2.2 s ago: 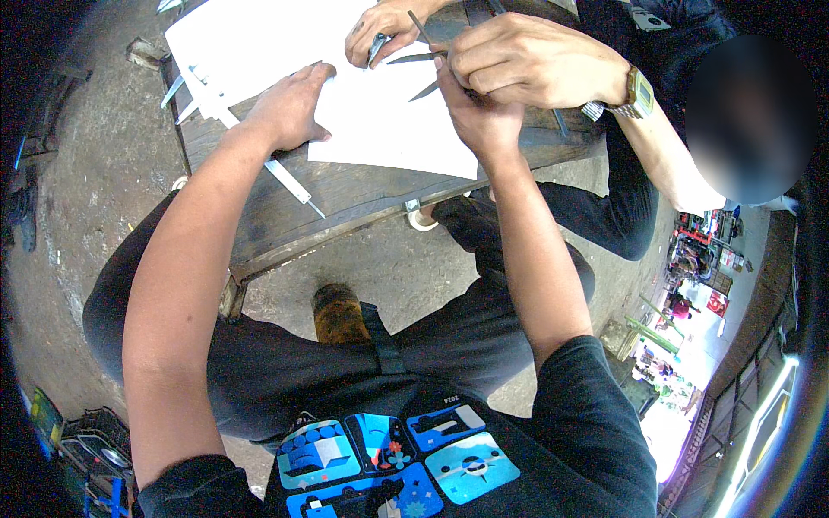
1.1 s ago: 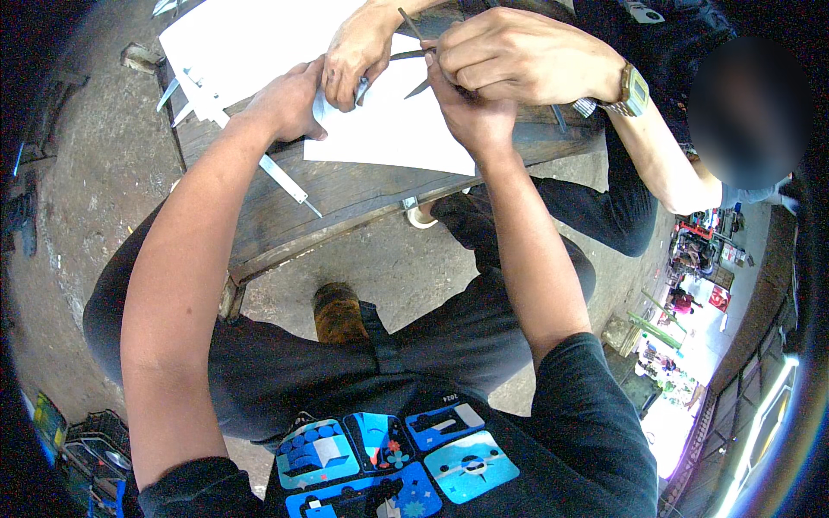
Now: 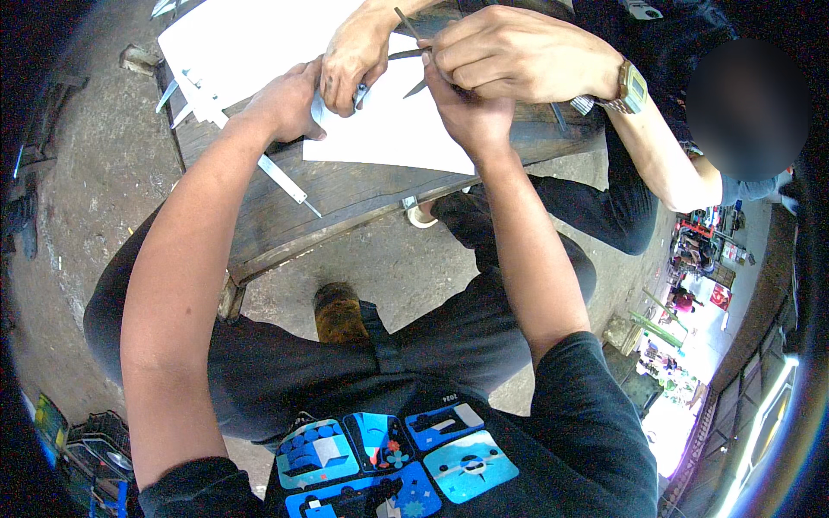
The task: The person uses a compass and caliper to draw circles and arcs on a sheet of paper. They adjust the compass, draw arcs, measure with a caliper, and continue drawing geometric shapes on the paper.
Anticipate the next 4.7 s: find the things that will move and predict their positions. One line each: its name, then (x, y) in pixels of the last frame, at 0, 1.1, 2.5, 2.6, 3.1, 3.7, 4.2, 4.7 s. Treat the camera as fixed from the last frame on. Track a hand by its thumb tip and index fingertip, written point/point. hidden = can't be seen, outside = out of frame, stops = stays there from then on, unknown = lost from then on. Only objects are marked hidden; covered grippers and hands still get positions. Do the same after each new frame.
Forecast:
metal divider compass: (420, 57) (425, 59) (424, 63) (426, 65) (428, 62) (438, 60) (481, 42) (606, 98)
right hand: (423, 64)/(430, 54) (422, 65)/(438, 66) (428, 76)/(425, 62) (429, 77)/(428, 64) (432, 74)/(434, 61) (436, 70)/(444, 58) (465, 44)/(479, 30) (592, 94)/(617, 84)

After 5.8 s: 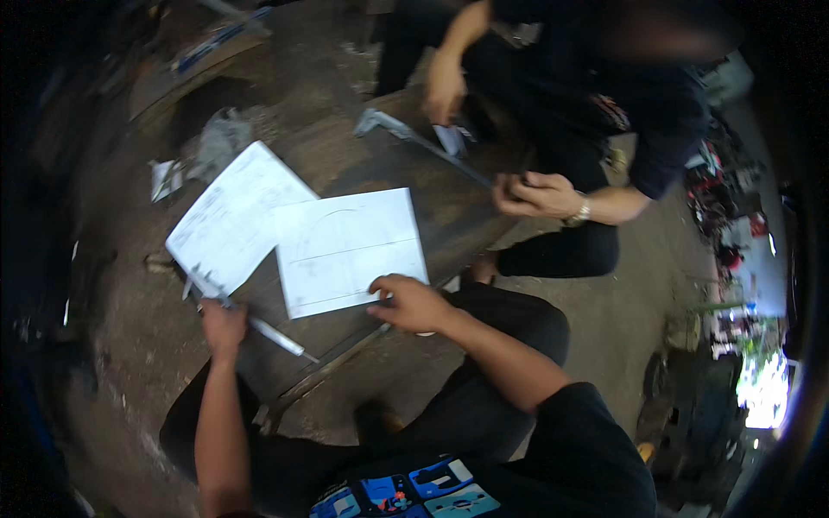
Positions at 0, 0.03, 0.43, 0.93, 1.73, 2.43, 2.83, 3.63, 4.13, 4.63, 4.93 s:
silver vernier caliper: (240, 315) (240, 313) (276, 296) (443, 221) (356, 298) (353, 282) (356, 366) outside hidden hidden outside
left hand: (244, 301)/(221, 303) (243, 299)/(220, 301) (295, 276)/(282, 276) (314, 327)/(301, 298) (326, 311)/(324, 332) (280, 291)/(283, 304) (340, 372)/(337, 373) outside unknown
right hand: (371, 320)/(371, 299) (368, 310)/(369, 292) (357, 256)/(348, 245) (427, 221)/(443, 173) (371, 318)/(360, 290) (379, 301)/(384, 277) (371, 381)/(370, 358) outside/(370, 509) unknown

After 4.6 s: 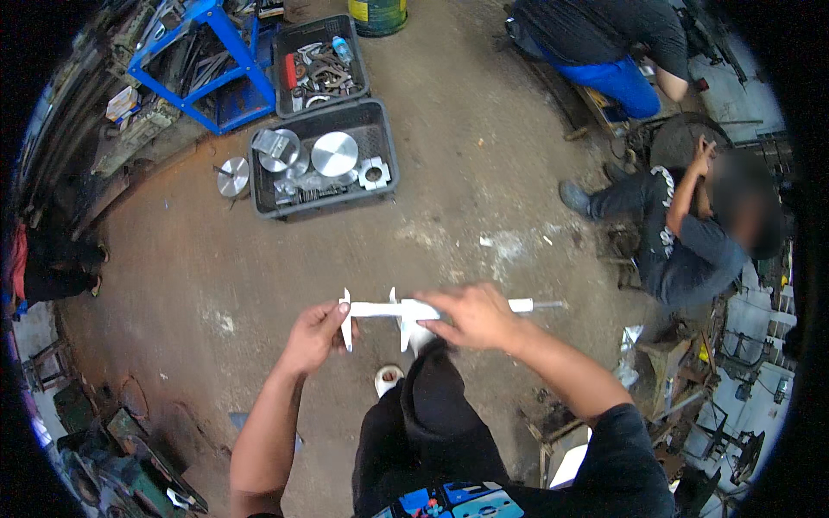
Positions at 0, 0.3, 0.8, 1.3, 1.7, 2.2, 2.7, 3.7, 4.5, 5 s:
silver vernier caliper: (414, 310) (348, 159) (348, 148) (345, 147) (347, 148) (347, 147) (347, 144) (359, 171) (495, 504) (554, 504)
left hand: (349, 308)/(357, 320) (305, 169)/(306, 175) (305, 163)/(299, 164) (307, 163)/(303, 165) (306, 160)/(302, 162) (307, 160)/(302, 162) (306, 160)/(299, 161) (279, 161)/(279, 159) (491, 471)/(496, 462) (563, 479)/(562, 477)
right hand: (424, 327)/(415, 294) (385, 161)/(381, 148) (373, 145)/(368, 136) (370, 141)/(364, 133) (370, 146)/(364, 137) (371, 146)/(365, 138) (370, 135)/(368, 126) (398, 158)/(399, 165) (506, 514)/(500, 513) outside/(552, 511)

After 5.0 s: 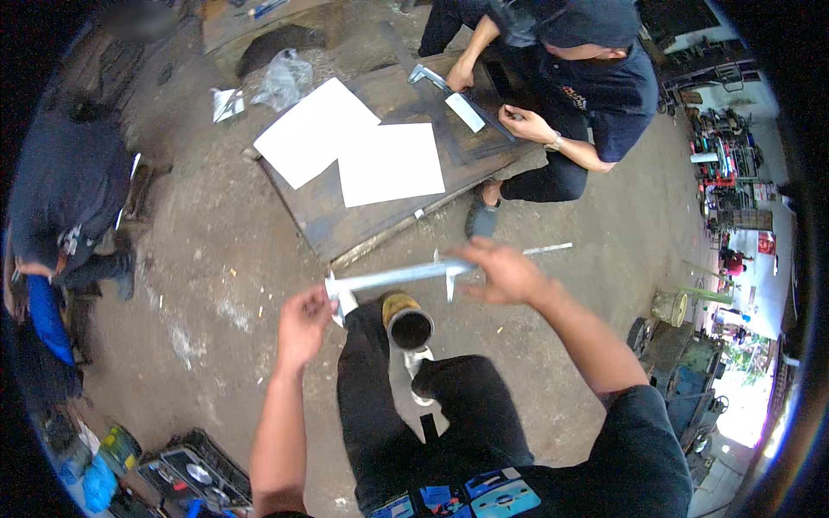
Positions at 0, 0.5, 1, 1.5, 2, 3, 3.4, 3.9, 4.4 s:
silver vernier caliper: (421, 272) (400, 146) (398, 147) (390, 147) (399, 146) (399, 146) (399, 146) (415, 131) (409, 130)
left hand: (334, 302)/(332, 300) (344, 161)/(340, 159) (344, 162)/(339, 156) (348, 162)/(343, 158) (343, 162)/(338, 157) (343, 163)/(340, 158) (345, 163)/(340, 158) (346, 177)/(345, 155) (393, 217)/(376, 183)
right hand: (464, 288)/(452, 255) (426, 149)/(421, 134) (428, 154)/(421, 139) (430, 153)/(422, 137) (425, 154)/(419, 138) (425, 154)/(420, 138) (425, 154)/(419, 137) (456, 146)/(453, 129) (445, 155)/(444, 137)

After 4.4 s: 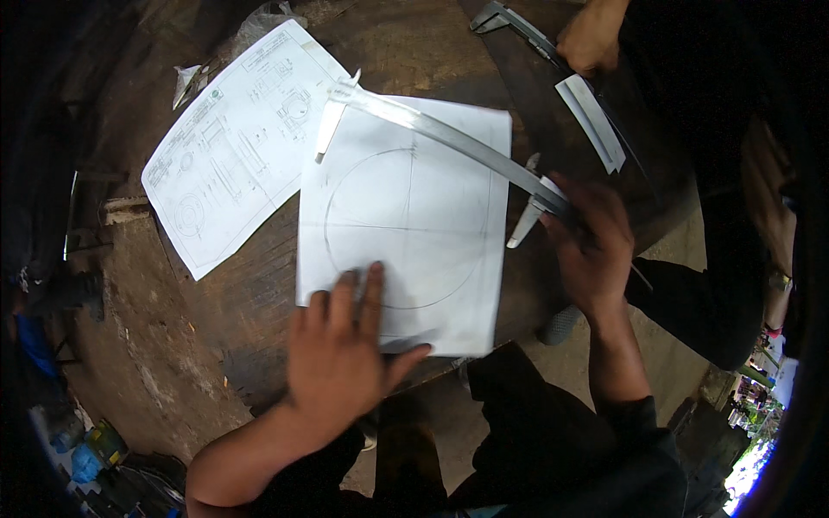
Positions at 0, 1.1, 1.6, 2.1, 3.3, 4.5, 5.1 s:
silver vernier caliper: (466, 144) (448, 159) (447, 161) (442, 161) (441, 162) (474, 311) (448, 181)
white paper sheet with drawn circle: (405, 228) (424, 225) stops
left hand: (403, 348)/(372, 270) (315, 223)/(307, 215) (320, 225)/(311, 216) (322, 225)/(312, 219) (319, 230)/(311, 223) (325, 266)/(314, 239) (331, 236)/(327, 229)
right hand: (545, 222)/(554, 179) (505, 180)/(495, 143) (510, 178)/(499, 141) (514, 173)/(503, 139) (509, 176)/(500, 139) (557, 323)/(544, 275) (523, 198)/(513, 163)

